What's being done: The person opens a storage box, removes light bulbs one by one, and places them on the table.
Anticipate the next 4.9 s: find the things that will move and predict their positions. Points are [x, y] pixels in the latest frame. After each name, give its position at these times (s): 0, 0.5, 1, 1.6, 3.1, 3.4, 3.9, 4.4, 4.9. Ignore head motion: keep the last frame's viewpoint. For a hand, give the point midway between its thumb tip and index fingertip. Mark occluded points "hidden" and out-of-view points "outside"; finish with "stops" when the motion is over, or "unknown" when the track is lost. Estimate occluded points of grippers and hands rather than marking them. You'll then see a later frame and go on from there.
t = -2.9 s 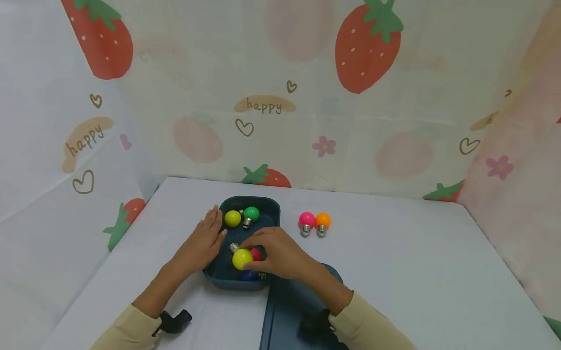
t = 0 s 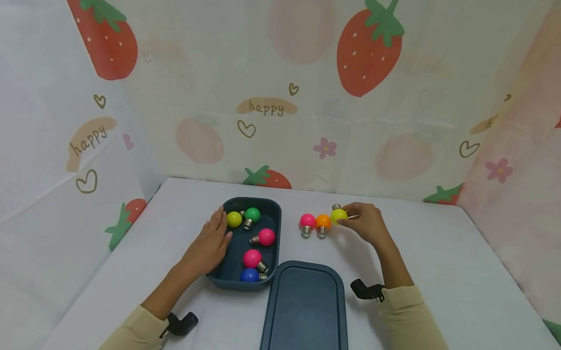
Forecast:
yellow light bulb: [338, 216] [339, 224] [338, 229] [337, 229] hidden [358, 224] stops
right hand: [332, 213] [332, 220] [331, 224] [331, 223] [310, 213] [297, 217] [269, 221] [249, 214] [236, 208]

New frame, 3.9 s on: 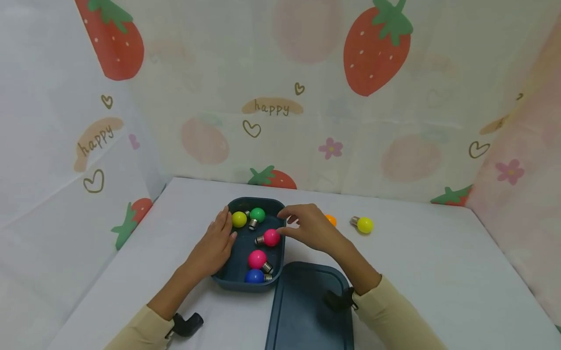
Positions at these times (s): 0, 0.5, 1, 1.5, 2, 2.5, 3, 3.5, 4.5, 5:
yellow light bulb: [239, 219] [239, 219] [239, 219] [239, 219] [239, 220] [238, 219] [239, 220] [238, 209] [279, 197] [302, 201]
right hand: [274, 222] [254, 215] [241, 209] [240, 209] [236, 213] [238, 217] [237, 217] [237, 206] [273, 194] [296, 198]

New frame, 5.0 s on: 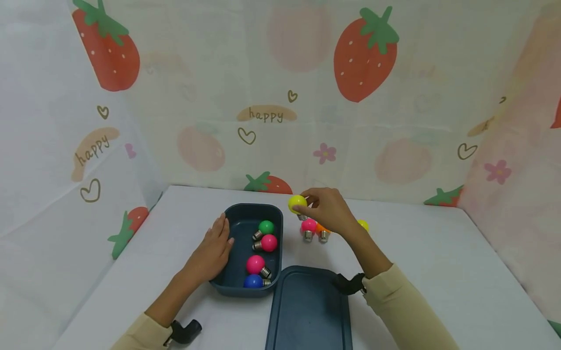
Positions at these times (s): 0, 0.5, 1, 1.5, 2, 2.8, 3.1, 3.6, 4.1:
yellow light bulb: [297, 205] [319, 208] [343, 211] [359, 214] [372, 217] [380, 227] [379, 229] stops
right hand: [292, 202] [314, 204] [336, 207] [352, 208] [364, 210] [372, 220] stops

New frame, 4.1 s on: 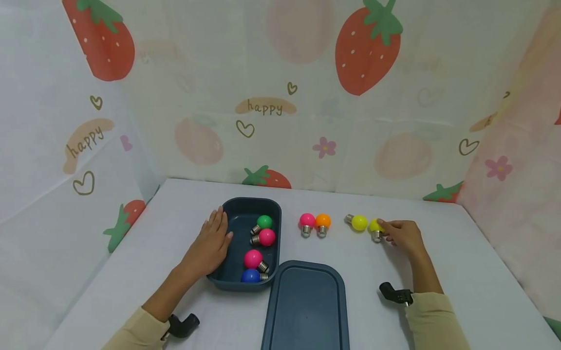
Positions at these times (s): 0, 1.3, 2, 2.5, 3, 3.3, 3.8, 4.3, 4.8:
right hand: [371, 220] [378, 213] [379, 200] [347, 199] [313, 208] [292, 220] [266, 234] [251, 244] [250, 249]

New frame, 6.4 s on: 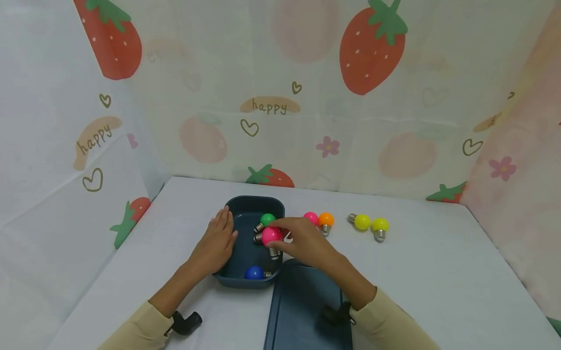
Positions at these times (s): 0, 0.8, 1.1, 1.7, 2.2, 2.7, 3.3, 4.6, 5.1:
pink light bulb: [272, 238] [290, 234] [297, 234] [311, 230] [322, 229] [326, 235] [327, 239] [311, 243] [311, 243]
right hand: [266, 232] [284, 228] [292, 228] [305, 224] [316, 224] [319, 229] [321, 232] [326, 225] [318, 224]

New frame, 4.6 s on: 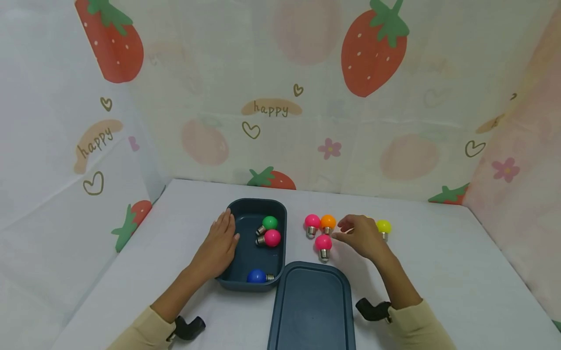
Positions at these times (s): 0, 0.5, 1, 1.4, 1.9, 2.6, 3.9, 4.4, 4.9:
blue light bulb: [258, 277] [258, 277] [258, 277] [258, 277] [258, 277] hidden [255, 274] [252, 268] [258, 258]
right hand: [328, 228] [320, 226] [307, 233] [287, 244] [258, 258] [243, 265] [246, 271] [243, 260] [250, 248]

